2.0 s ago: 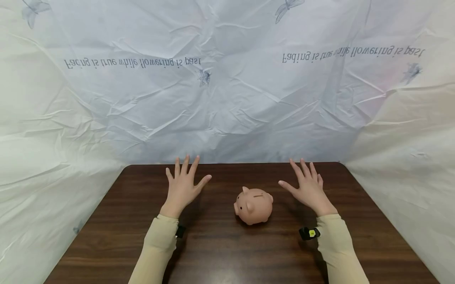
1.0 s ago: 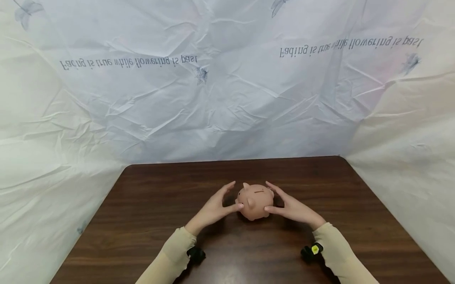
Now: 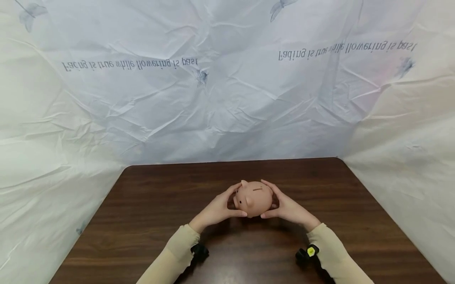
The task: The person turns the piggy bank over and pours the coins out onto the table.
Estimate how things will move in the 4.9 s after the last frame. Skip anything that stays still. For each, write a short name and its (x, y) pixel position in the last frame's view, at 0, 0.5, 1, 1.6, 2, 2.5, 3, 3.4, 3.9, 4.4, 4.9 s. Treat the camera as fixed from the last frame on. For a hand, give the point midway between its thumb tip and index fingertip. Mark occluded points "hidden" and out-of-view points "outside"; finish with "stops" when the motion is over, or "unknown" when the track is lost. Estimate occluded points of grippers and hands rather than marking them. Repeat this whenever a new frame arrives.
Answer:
pink piggy bank: (253, 199) (252, 194) (249, 194) (242, 195) (242, 196) (244, 196) (246, 201) (253, 194) (249, 199) (245, 206) (242, 210)
round black plug: hidden hidden hidden (245, 206) (248, 201) (251, 201) (250, 207) (261, 194) (257, 198) (253, 203) (252, 209)
left hand: (246, 198) (243, 195) (238, 191) (230, 191) (229, 195) (231, 196) (234, 198) (242, 192) (242, 202) (239, 208) (237, 212)
right hand: (264, 198) (263, 195) (263, 190) (262, 190) (258, 196) (257, 199) (256, 204) (264, 197) (260, 200) (265, 203) (257, 212)

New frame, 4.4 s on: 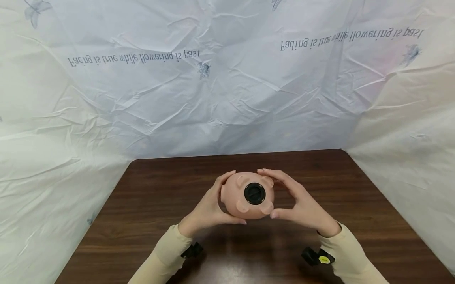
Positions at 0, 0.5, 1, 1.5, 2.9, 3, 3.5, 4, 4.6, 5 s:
pink piggy bank: (247, 196) (245, 200) (242, 201) (243, 199) (243, 195) (243, 195) (245, 195) (243, 198) (244, 205) (246, 210)
round black plug: (255, 193) (254, 198) (253, 198) (253, 197) (254, 193) (254, 193) (256, 193) (253, 197) (255, 207) (256, 211)
left hand: (241, 198) (240, 202) (238, 203) (239, 201) (237, 199) (237, 199) (239, 199) (238, 201) (238, 206) (241, 210)
right hand: (266, 193) (259, 201) (255, 202) (256, 200) (254, 197) (254, 198) (256, 196) (256, 201) (262, 208) (263, 214)

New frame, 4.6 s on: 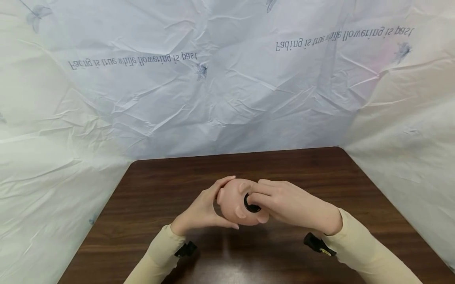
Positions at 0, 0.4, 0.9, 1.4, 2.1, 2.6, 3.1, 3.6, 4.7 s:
pink piggy bank: (242, 202) (244, 206) (241, 198) (236, 182) stops
round black plug: (252, 203) (254, 207) (252, 196) (250, 182) (244, 186) (244, 189) (246, 188) (275, 163) (315, 154)
left hand: (237, 203) (239, 206) (235, 194) (224, 170) (228, 171) (228, 173) (231, 173) (226, 170) (227, 170)
right hand: (259, 203) (260, 210) (253, 201) (251, 185) (245, 188) (246, 189) (247, 189) (278, 165) (320, 152)

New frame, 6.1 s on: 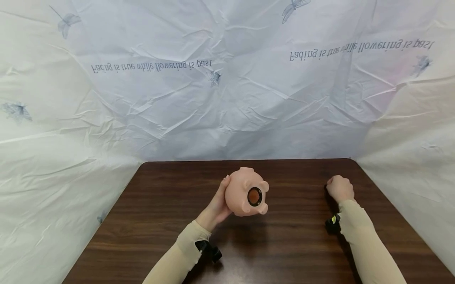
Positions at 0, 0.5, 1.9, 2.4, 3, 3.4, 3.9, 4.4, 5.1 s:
pink piggy bank: (246, 192) (247, 192) (249, 194) (252, 199) (250, 201) (252, 201) (252, 200) stops
left hand: (238, 178) (240, 179) (241, 180) (244, 183) (244, 188) (244, 195) (244, 197) (242, 193) (240, 194)
right hand: (334, 187) (332, 184) (278, 189) (265, 201) (263, 203) (262, 203) (264, 201) (262, 203) (266, 194)

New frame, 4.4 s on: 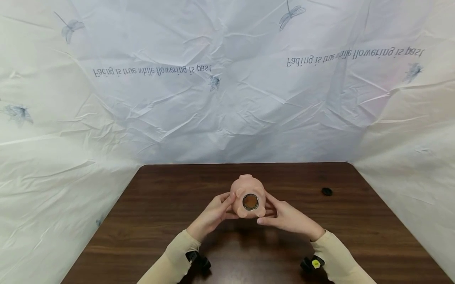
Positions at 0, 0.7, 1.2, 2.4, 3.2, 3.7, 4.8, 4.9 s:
right hand: (260, 204) (264, 196) (259, 195) (258, 192) (258, 195) (258, 196) stops

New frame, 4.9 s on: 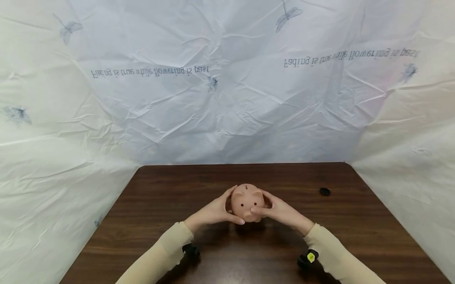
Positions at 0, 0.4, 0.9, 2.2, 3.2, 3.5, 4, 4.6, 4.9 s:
pink piggy bank: (247, 203) (247, 203) (247, 194) (244, 190) (247, 194) (245, 198) (244, 198) (245, 192) (248, 177)
left hand: (243, 203) (241, 208) (243, 196) (237, 190) (241, 192) (238, 195) (237, 196) (238, 188) (240, 174)
right hand: (257, 200) (256, 206) (255, 198) (255, 192) (255, 196) (256, 197) (255, 196) (258, 187) (262, 180)

